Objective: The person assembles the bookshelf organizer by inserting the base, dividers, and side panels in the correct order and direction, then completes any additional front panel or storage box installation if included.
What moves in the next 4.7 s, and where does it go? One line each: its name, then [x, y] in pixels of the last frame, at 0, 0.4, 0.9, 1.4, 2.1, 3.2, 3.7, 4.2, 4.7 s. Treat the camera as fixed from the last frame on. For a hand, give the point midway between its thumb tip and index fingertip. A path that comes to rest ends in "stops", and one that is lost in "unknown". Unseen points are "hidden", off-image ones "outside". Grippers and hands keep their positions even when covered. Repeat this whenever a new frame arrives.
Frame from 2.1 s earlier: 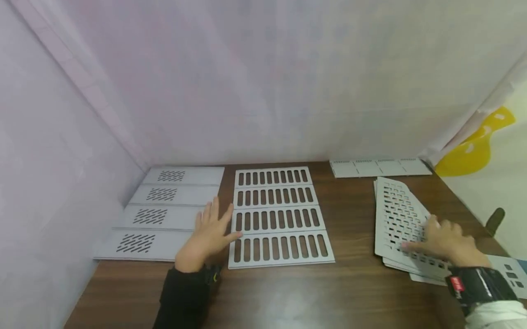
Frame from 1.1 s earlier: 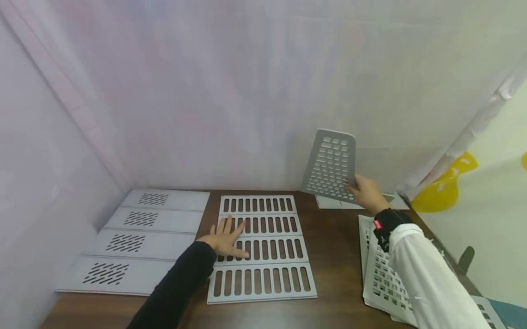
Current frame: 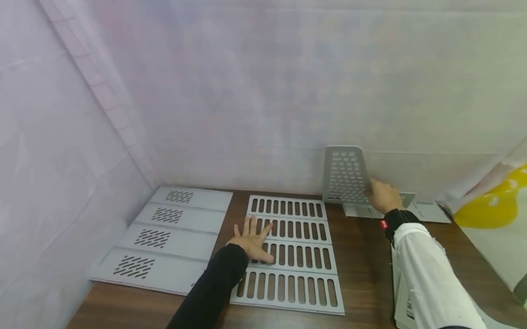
gray perforated L-shaped divider: [349, 182] [351, 180] [343, 176] [343, 176] hidden hidden [343, 178] [336, 177] [338, 180]

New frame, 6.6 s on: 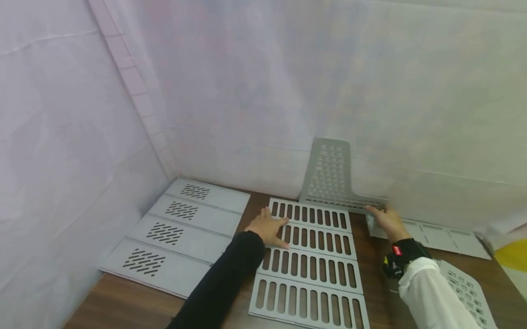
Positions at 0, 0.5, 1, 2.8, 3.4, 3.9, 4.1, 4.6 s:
gray perforated L-shaped divider: [331, 181] [317, 178] hidden [303, 174] stops
gray perforated L-shaped divider: [464, 294] [464, 294] [464, 294] hidden [409, 214] [409, 218] [410, 219] hidden
right hand: [374, 204] [353, 201] unknown

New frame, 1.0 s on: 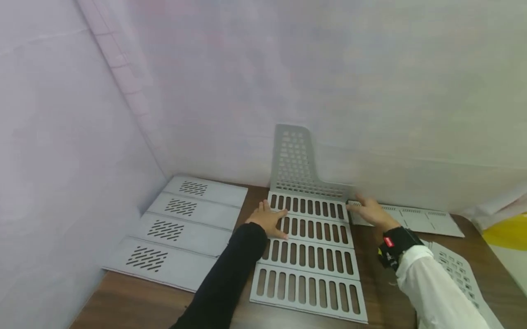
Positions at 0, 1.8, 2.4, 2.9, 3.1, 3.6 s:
gray perforated L-shaped divider: [457, 274] hidden [399, 203] [398, 206] [399, 207] hidden
left hand: [285, 222] [284, 245] [284, 246] unknown

